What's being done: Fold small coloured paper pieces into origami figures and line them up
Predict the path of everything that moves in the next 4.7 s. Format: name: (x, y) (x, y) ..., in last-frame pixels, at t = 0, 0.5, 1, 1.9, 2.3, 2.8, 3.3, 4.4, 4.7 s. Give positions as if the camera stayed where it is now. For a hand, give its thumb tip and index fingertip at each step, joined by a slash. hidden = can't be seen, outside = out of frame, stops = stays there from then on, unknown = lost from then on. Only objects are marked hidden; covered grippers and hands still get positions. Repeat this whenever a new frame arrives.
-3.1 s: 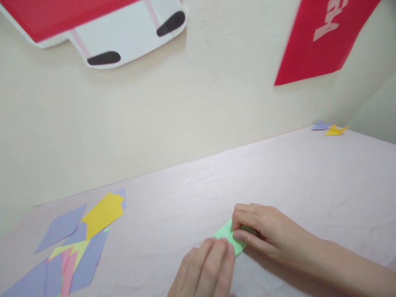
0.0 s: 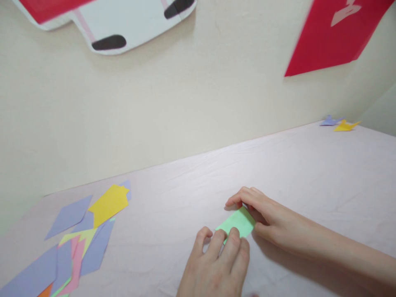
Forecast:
light green origami paper: (236, 224) (237, 226) (237, 230) (227, 220) (226, 217) (220, 209) (220, 231) (229, 219) (229, 218)
left hand: (266, 280)/(244, 242) (237, 273)/(232, 253) unknown
right hand: (266, 226)/(230, 212) (268, 226)/(231, 213) (269, 231)/(233, 212) (238, 218)/(239, 222) (242, 208)/(240, 208) (237, 206)/(228, 205) (232, 224)/(231, 234) (234, 208)/(236, 216) (234, 210)/(237, 217)

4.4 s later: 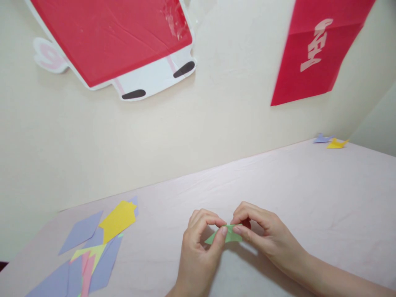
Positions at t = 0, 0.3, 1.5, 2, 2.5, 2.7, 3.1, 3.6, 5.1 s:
light green origami paper: (227, 234) (227, 233) (230, 215) (234, 222) (232, 233) (234, 240) (231, 237) (229, 229) (238, 232)
left hand: (224, 226)/(226, 232) (224, 226)/(225, 232) (230, 229)/(234, 233) (223, 225)/(227, 234) (225, 229)/(232, 231) (229, 231)/(233, 238) (227, 225)/(229, 234) (233, 233)/(235, 242) (236, 235)/(234, 248)
right hand: (231, 224)/(234, 232) (231, 226)/(235, 233) (238, 231)/(240, 233) (241, 222)/(235, 213) (238, 227)/(234, 230) (237, 228)/(234, 234) (230, 230)/(237, 240) (230, 226)/(233, 233) (230, 227)/(237, 238)

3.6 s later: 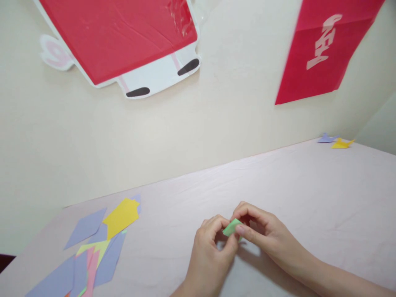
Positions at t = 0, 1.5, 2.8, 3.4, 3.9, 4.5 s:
light green origami paper: (232, 228) (241, 230) (235, 231) (234, 235) (234, 238) (235, 241)
left hand: (236, 231)/(237, 240) (239, 233)/(237, 246) (219, 234)/(224, 222) (219, 257)/(238, 247) (221, 265)/(241, 258) (219, 264)/(233, 239)
right hand: (233, 224)/(236, 231) (233, 225)/(240, 236) (237, 221)/(235, 217) (245, 233)/(239, 243) (242, 238)/(242, 246) (242, 228)/(230, 235)

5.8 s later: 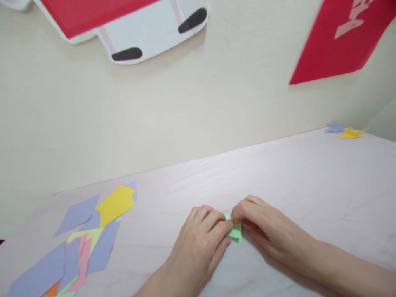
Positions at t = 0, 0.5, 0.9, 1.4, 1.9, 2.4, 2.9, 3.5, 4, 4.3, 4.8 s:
left hand: (230, 237)/(238, 231) (226, 232)/(240, 230) (235, 230)/(233, 236) (235, 230)/(234, 236) (227, 238)/(231, 241) (217, 249)/(226, 248) (219, 253)/(233, 229) (209, 257)/(219, 255) (226, 267)/(232, 240) (230, 276)/(234, 245) (235, 284)/(236, 249)
right hand: (245, 221)/(239, 230) (244, 220)/(237, 232) (243, 225)/(238, 240) (242, 238)/(243, 245) (239, 236)/(237, 248) (246, 242)/(243, 255) (244, 243)/(233, 250) (243, 243)/(234, 251) (246, 242)/(238, 250) (249, 236)/(247, 250) (240, 226)/(235, 229)

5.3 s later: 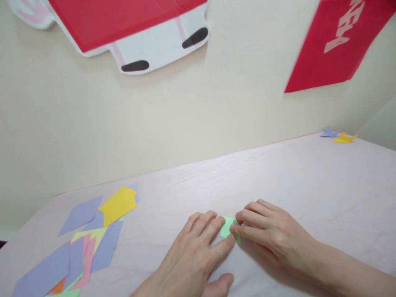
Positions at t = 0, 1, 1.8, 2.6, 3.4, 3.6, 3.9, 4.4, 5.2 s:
left hand: (232, 281)/(237, 243) (230, 281)/(224, 244) (234, 288)/(235, 254) (232, 283)/(237, 256) (234, 279)/(239, 255) (234, 278)/(240, 253) (234, 278)/(242, 250) (234, 280)/(241, 250) (234, 267)/(230, 253)
right hand: (243, 230)/(236, 237) (249, 235)/(245, 254) (246, 222)/(240, 233) (238, 223)/(239, 229) (237, 222)/(238, 228) (235, 222)/(234, 224) (242, 231)/(235, 225) (247, 217)/(235, 214) (246, 247)/(231, 222)

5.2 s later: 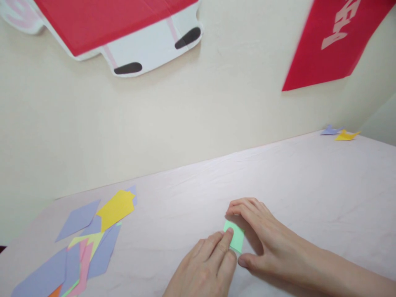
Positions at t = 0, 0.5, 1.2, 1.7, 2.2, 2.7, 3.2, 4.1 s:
light green origami paper: (234, 237) (226, 243) (227, 245) (226, 245) (226, 245) (227, 245) (227, 242) (224, 248)
left hand: (234, 272)/(230, 257) (217, 265)/(225, 253) (220, 257)/(226, 258) (218, 247)/(221, 259) (215, 245)/(219, 255) (216, 246)/(221, 254) (215, 248)/(222, 251) (209, 262)/(220, 245)
right hand: (245, 252)/(230, 225) (235, 236)/(228, 247) (235, 244)/(231, 252) (235, 244)/(234, 254) (235, 240)/(234, 247) (234, 240)/(234, 247) (234, 243)/(234, 247) (234, 246)/(228, 243)

